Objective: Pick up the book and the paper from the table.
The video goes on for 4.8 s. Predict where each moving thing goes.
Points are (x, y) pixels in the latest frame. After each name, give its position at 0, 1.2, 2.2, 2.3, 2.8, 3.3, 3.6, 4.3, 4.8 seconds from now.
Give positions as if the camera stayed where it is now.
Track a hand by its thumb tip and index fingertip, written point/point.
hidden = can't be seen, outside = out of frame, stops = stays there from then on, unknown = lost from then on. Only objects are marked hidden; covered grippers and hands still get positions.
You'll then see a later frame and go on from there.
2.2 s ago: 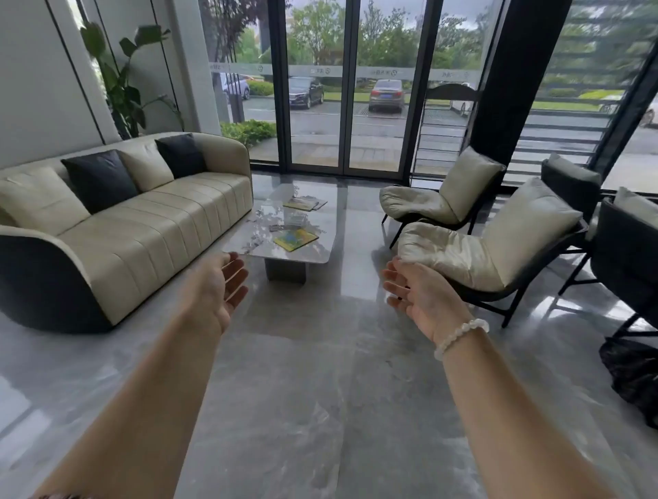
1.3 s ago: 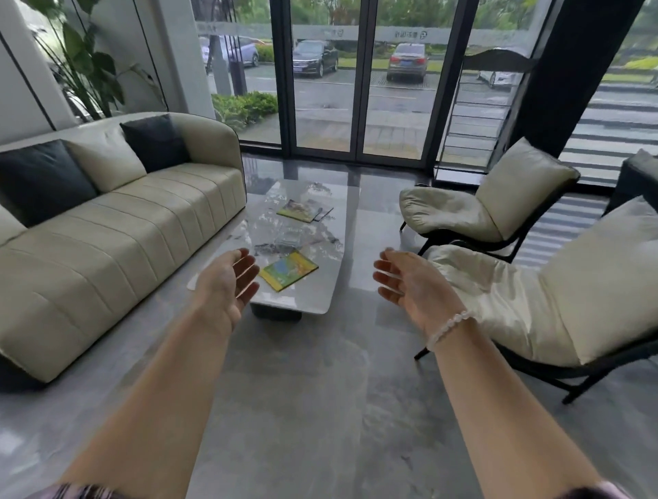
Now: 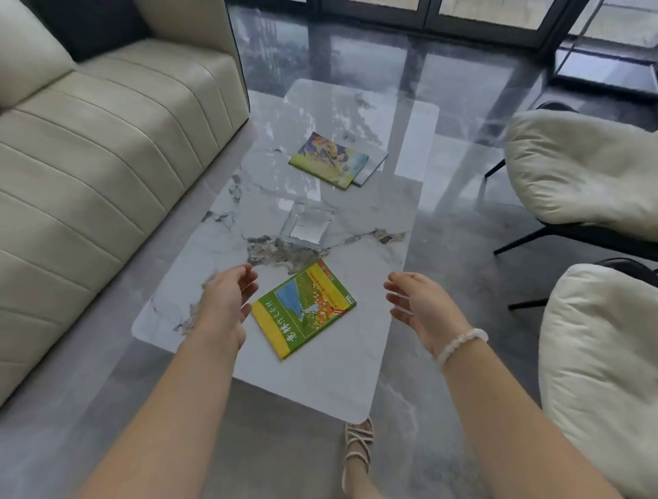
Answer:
green and yellow magazine with red-bordered back: (303, 308) (301, 304) (372, 237) (391, 227) (431, 188) (403, 157) (386, 142) (359, 147) (357, 157)
left hand: (243, 269)/(253, 266) (284, 324)/(279, 335) (325, 241)/(324, 239) (345, 227)/(344, 225) (390, 184)/(389, 183) (367, 156)/(367, 158) (357, 147)/(356, 150) (345, 162)/(341, 166) (345, 174)/(338, 180)
right hand: (390, 273)/(385, 276) (347, 298)/(358, 291) (428, 219)/(419, 218) (446, 205)/(437, 206) (476, 158)/(466, 161) (437, 131)/(429, 130) (411, 118)/(406, 116) (348, 109)/(344, 114) (339, 126)/(335, 130)

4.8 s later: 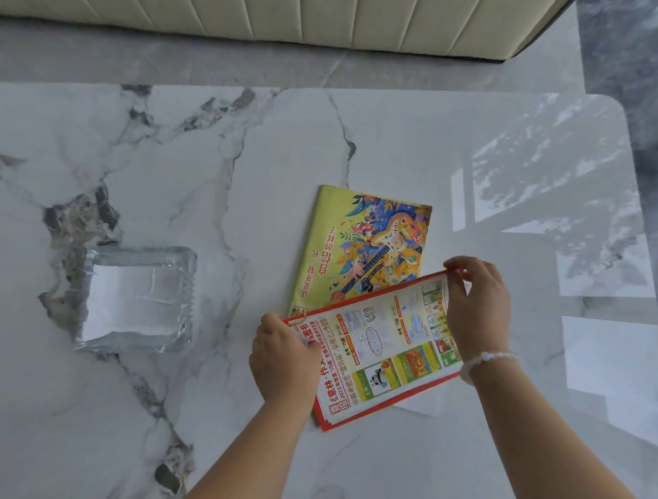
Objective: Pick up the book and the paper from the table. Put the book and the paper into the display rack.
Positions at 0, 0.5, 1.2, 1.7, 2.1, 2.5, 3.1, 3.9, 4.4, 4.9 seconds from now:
green and yellow magazine with red-bordered back: (378, 348) (391, 337) (442, 332) (540, 428) (549, 415) (539, 398) (538, 409) hidden hidden hidden
green magazine with guitar and camel pictures: (362, 252) (367, 244) (463, 260) (518, 364) (517, 367) (519, 347) (519, 359) outside hidden hidden
white notebook with cartoon cover: (422, 403) (422, 403) (422, 403) (422, 403) (422, 403) (422, 403) (426, 346) hidden hidden hidden
left hand: (315, 334)/(285, 325) (332, 326)/(315, 316) (390, 321)/(396, 304) (492, 417)/(490, 397) (375, 341)/(357, 316) (372, 385)/(317, 335) (347, 340)/(348, 340) unknown
right hand: (456, 273)/(443, 265) (465, 256)/(451, 249) (510, 298)/(486, 230) (591, 414)/(602, 414) (621, 432)/(627, 429) (617, 392)/(619, 391) (625, 411)/(629, 408) unknown

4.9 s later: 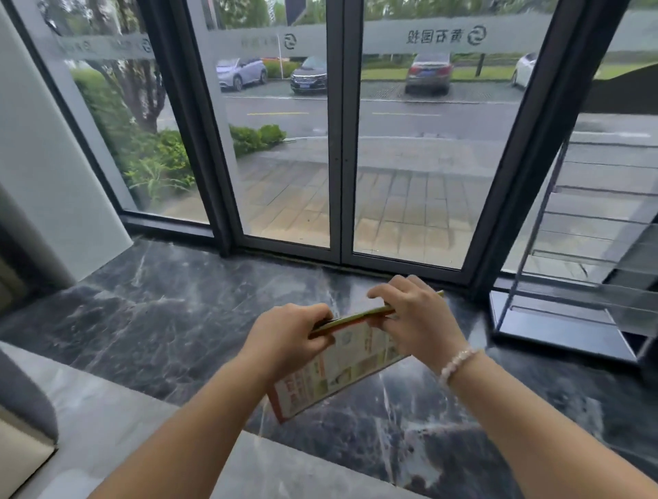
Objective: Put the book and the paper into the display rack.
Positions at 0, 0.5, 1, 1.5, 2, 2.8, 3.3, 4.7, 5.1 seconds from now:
green and yellow magazine with red-bordered back: (339, 365) (432, 231) (548, 203) (611, 188) (630, 187) (629, 238) (590, 273) (591, 268) (608, 265)
green magazine with guitar and camel pictures: (355, 319) (443, 202) (565, 179) (626, 173) (645, 177) (636, 229) (600, 263) (609, 251) hidden
white notebook with cartoon cover: hidden hidden hidden hidden hidden (608, 232) (582, 259) (557, 280) (555, 271)
left hand: (336, 333)/(333, 327) (431, 206)/(434, 206) (549, 182)/(552, 182) (614, 171)/(614, 173) (638, 174)/(631, 179) (621, 221)/(620, 224) (576, 253)/(568, 259) (563, 261)/(569, 261) (550, 254)/(552, 251)
right hand: (375, 326)/(374, 305) (456, 203)/(452, 200) (569, 185)/(574, 183) (632, 177)/(635, 175) (648, 180)/(652, 180) (641, 236)/(644, 236) (609, 272)/(607, 269) (616, 272)/(615, 272) (630, 272)/(630, 271)

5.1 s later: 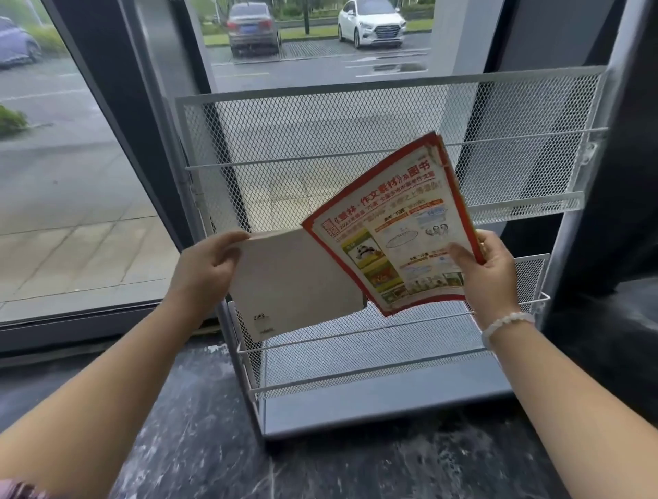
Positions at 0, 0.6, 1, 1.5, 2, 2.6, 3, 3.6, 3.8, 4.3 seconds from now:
green and yellow magazine with red-bordered back: (399, 231) (408, 242) (408, 248) (409, 259) (426, 278) (529, 223) (517, 242) (505, 282) (505, 292) (513, 289)
green magazine with guitar and camel pictures: hidden hidden hidden (416, 187) (409, 218) (416, 267) stops
white notebook with cartoon cover: (293, 283) (302, 342) stops
left hand: (237, 247)/(249, 231) (254, 313)/(266, 302) (352, 198)/(354, 169) (380, 209)/(387, 207) (400, 220)/(397, 221) (394, 199)/(392, 190) (381, 211)/(386, 211) (385, 212)/(394, 184) (386, 211)/(396, 188) (390, 207)/(400, 189)
right hand: (453, 241)/(453, 236) (460, 258)/(461, 252) (458, 260)/(459, 254) (463, 258)/(459, 250) (472, 228)/(472, 229) (590, 186)/(598, 188) (568, 200)/(576, 202) (550, 246)/(555, 247) (552, 257)/(555, 261) (515, 236)/(524, 215)

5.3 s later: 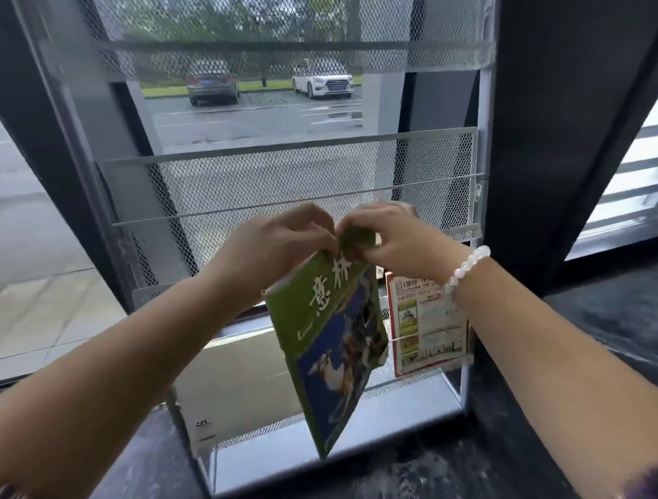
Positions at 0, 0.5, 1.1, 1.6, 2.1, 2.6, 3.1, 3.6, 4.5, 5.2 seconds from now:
green magazine with guitar and camel pictures: (331, 334) (334, 276) (347, 319) (343, 336) (343, 335) (339, 340) stops
white notebook with cartoon cover: (239, 388) (239, 388) (239, 388) (239, 388) (239, 388) (239, 388) (239, 379) (223, 306) (274, 216) (258, 265)
left hand: (324, 276)/(338, 258) (278, 213)/(283, 225) (300, 289)/(295, 286) (287, 306)/(291, 298) (284, 329)/(277, 310) (258, 354)/(262, 325) (243, 333)/(256, 325) (193, 254)/(192, 225) (248, 197)/(254, 199) (212, 240)/(212, 241)
right hand: (350, 248)/(330, 244) (363, 216)/(355, 218) (367, 271)/(356, 262) (365, 282)/(357, 284) (367, 286)/(356, 280) (318, 318)/(305, 285) (299, 321)/(293, 300) (261, 296)/(256, 290) (329, 169)/(349, 198) (335, 231)/(326, 224)

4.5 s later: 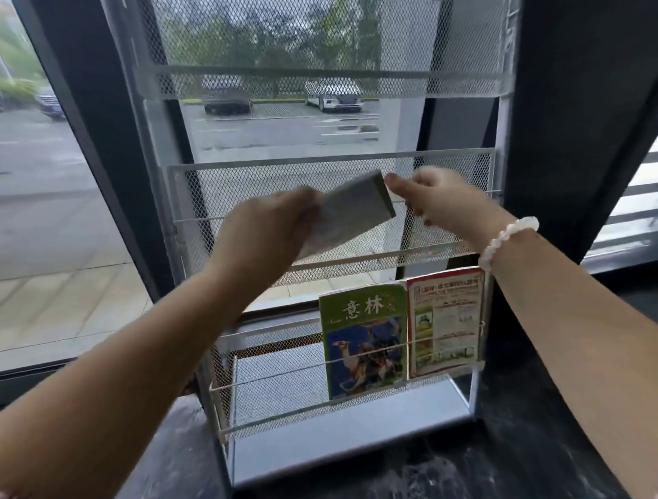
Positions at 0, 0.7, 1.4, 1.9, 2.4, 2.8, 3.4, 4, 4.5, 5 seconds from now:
green and yellow magazine with red-bordered back: (445, 322) (445, 322) (445, 322) (445, 322) (445, 322) (445, 322) (445, 322) (459, 298) (466, 289) (433, 301)
white notebook with cartoon cover: (334, 218) (307, 261) (322, 315) (273, 311) (271, 359) (273, 369) (267, 359) stops
left hand: (317, 201)/(316, 203) (270, 238)/(271, 238) (291, 284)/(296, 282) (222, 288)/(213, 274) (209, 334)/(212, 329) (220, 356)/(222, 340) (355, 334)/(363, 316) (395, 318)/(402, 299) (491, 359)/(470, 289) (408, 269)/(412, 262)
right hand: (380, 181)/(392, 206) (374, 235)/(365, 228) (333, 279)/(329, 262) (316, 271)/(304, 270) (305, 317)/(294, 313) (318, 322)/(305, 321) (429, 289)/(423, 267) (448, 263)/(440, 264) (486, 225)/(486, 232) (470, 231)/(483, 230)

